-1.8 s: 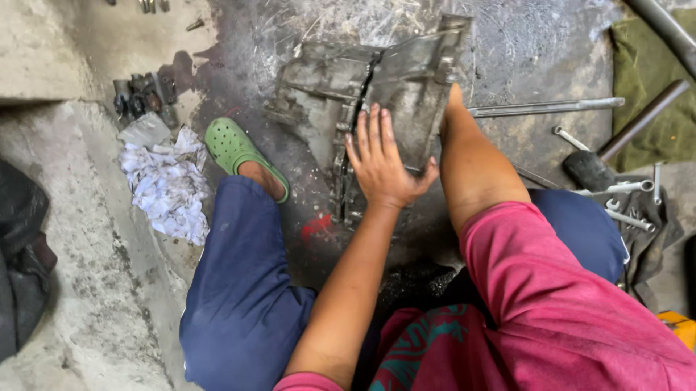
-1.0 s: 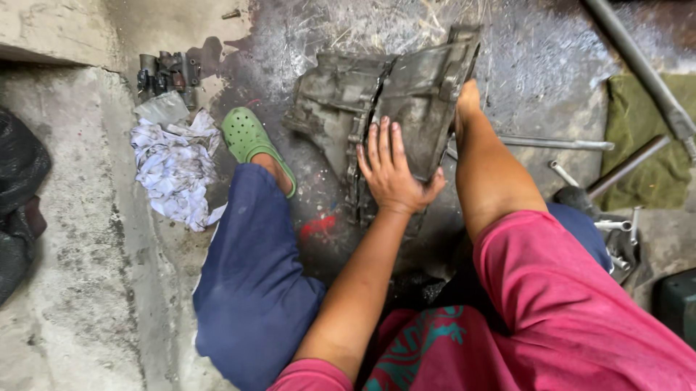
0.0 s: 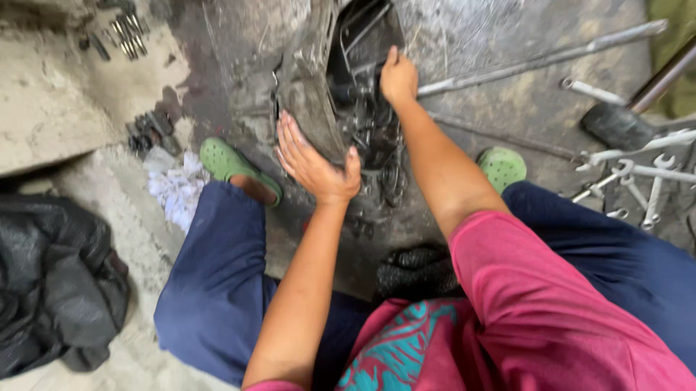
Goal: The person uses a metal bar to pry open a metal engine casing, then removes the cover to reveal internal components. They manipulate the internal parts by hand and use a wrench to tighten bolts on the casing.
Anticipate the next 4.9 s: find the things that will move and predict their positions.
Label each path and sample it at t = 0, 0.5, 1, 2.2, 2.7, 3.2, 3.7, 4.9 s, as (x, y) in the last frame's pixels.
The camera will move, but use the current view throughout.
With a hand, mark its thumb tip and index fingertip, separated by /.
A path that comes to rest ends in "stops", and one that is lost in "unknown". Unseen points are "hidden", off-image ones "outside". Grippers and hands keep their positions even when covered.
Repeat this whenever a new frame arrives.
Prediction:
small metal wrench: hidden (396, 63) (393, 67) (398, 94) (386, 81) (375, 75) (420, 60) (383, 68)
right hand: (390, 26)/(389, 46) (394, 36)/(388, 53) (393, 37)/(381, 53) (405, 56)/(390, 95) (396, 42)/(387, 84) (378, 26)/(371, 64) (428, 29)/(411, 62) (383, 30)/(376, 68)

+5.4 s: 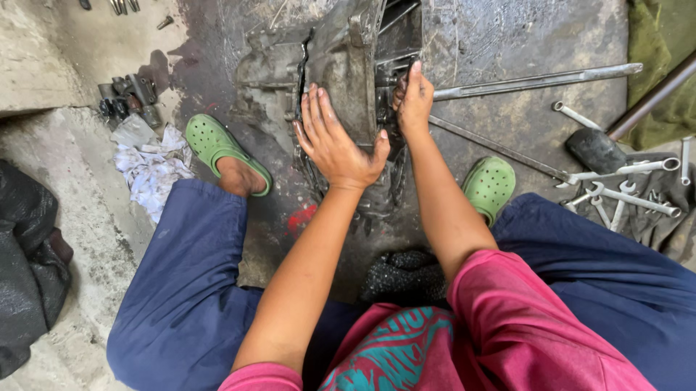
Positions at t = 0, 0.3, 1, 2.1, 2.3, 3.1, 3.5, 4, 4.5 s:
small metal wrench: (409, 74) (402, 71) (440, 79) (417, 70) (407, 68) (394, 73) (391, 62) (387, 41) hidden
right hand: (423, 43)/(407, 78) (410, 36)/(394, 69) (458, 44)/(447, 31) (426, 42)/(411, 63) (417, 42)/(403, 68) (399, 49)/(389, 65) (393, 32)/(386, 52) (384, 2)/(377, 32) (373, 5)/(373, 30)

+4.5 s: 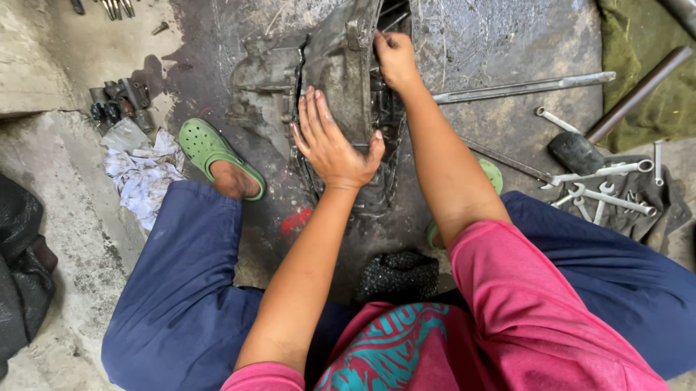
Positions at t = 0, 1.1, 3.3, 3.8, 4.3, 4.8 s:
left hand: (378, 128)/(315, 92) (389, 153)/(383, 149) (368, 69)/(345, 16) (384, 74)/(347, 25) (380, 89)/(360, 31) (375, 70)/(350, 19)
right hand: (365, 16)/(365, 39) (388, 21)/(388, 24) (391, 15)/(387, 49) unknown

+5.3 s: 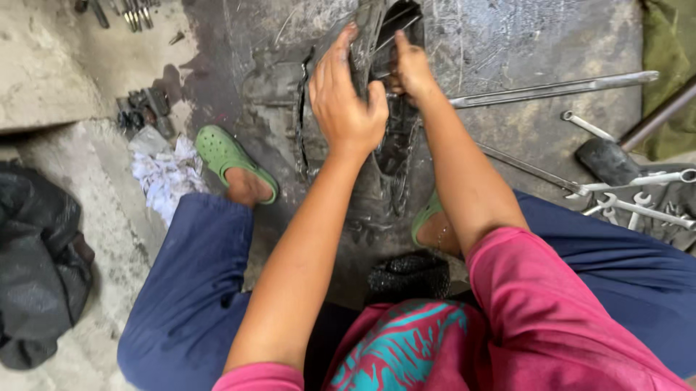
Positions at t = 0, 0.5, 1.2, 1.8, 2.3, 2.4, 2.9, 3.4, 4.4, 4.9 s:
small metal wrench: hidden hidden (436, 101) (434, 93) (424, 96) (423, 100) (423, 87) (411, 73) hidden hidden
left hand: (376, 83)/(349, 34) (369, 83)/(342, 37) (368, 67)/(332, 27) (375, 65)/(341, 30) (380, 71)/(352, 41) (381, 72)/(351, 41) (381, 70)/(349, 33) (382, 72)/(347, 31) (382, 85)/(352, 32) (379, 103)/(365, 45)
right hand: (390, 17)/(388, 53) (401, 32)/(390, 63) (442, 68)/(429, 91) (452, 65)/(426, 95) (440, 67)/(418, 100) (437, 71)/(416, 105) (437, 58)/(420, 91) (419, 54)/(396, 86) (399, 22)/(397, 45) (404, 30)/(405, 52)

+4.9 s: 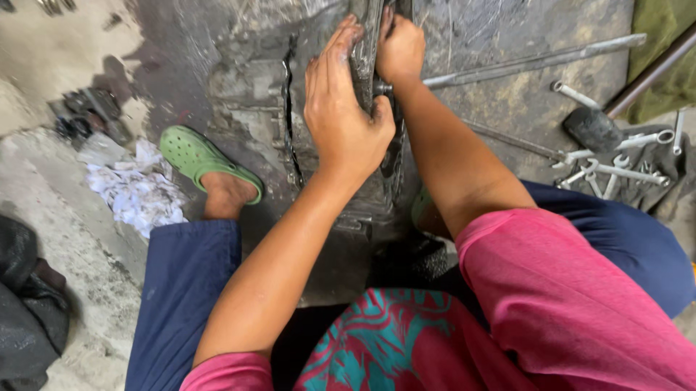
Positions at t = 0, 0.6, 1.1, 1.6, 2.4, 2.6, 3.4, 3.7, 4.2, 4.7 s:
left hand: (372, 96)/(354, 31) (375, 100)/(347, 35) (370, 80)/(337, 24) (373, 78)/(344, 19) (389, 49)/outside (390, 41)/outside (365, 66)/(337, 5) (360, 69)/(334, 9) (359, 69)/(330, 10) (365, 70)/(333, 17)
right hand: outside/(385, 22) outside outside/(361, 25) outside/(374, 18) (352, 19)/(361, 25) (344, 36)/(357, 31) outside/(369, 37) outside/(392, 33) (426, 4)/(408, 33) (426, 11)/(404, 40)

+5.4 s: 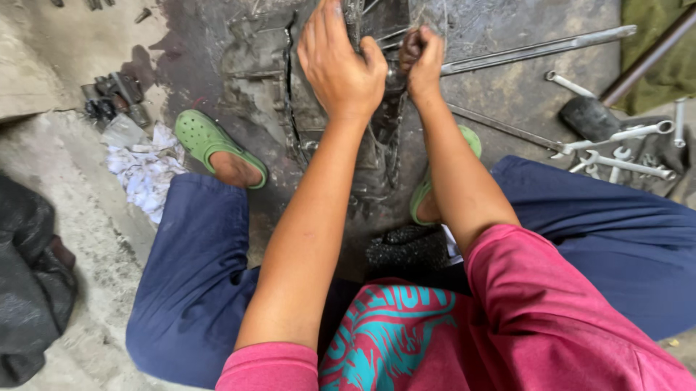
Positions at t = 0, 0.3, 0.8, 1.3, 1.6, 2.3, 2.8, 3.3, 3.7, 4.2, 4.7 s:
small metal wrench: (415, 41) (399, 69) (403, 83) (416, 82) (393, 93) (395, 90) (427, 94) (412, 104) (402, 120) (396, 112) (392, 117)
left hand: (363, 36)/outside (365, 35)/outside (365, 34)/outside (366, 33)/outside (368, 32)/outside (367, 20)/outside (363, 24)/outside (361, 19)/outside (364, 14)/outside (366, 19)/outside (369, 19)/outside
right hand: (423, 10)/(408, 40) (408, 38)/(399, 63) (420, 70)/(410, 83) (428, 64)/(424, 86) (398, 84)/(389, 93) (409, 59)/(390, 63) (438, 66)/(421, 75) (410, 93)/(408, 102) (399, 101)/(390, 114) (395, 97)/(391, 108) (379, 95)/(377, 108)

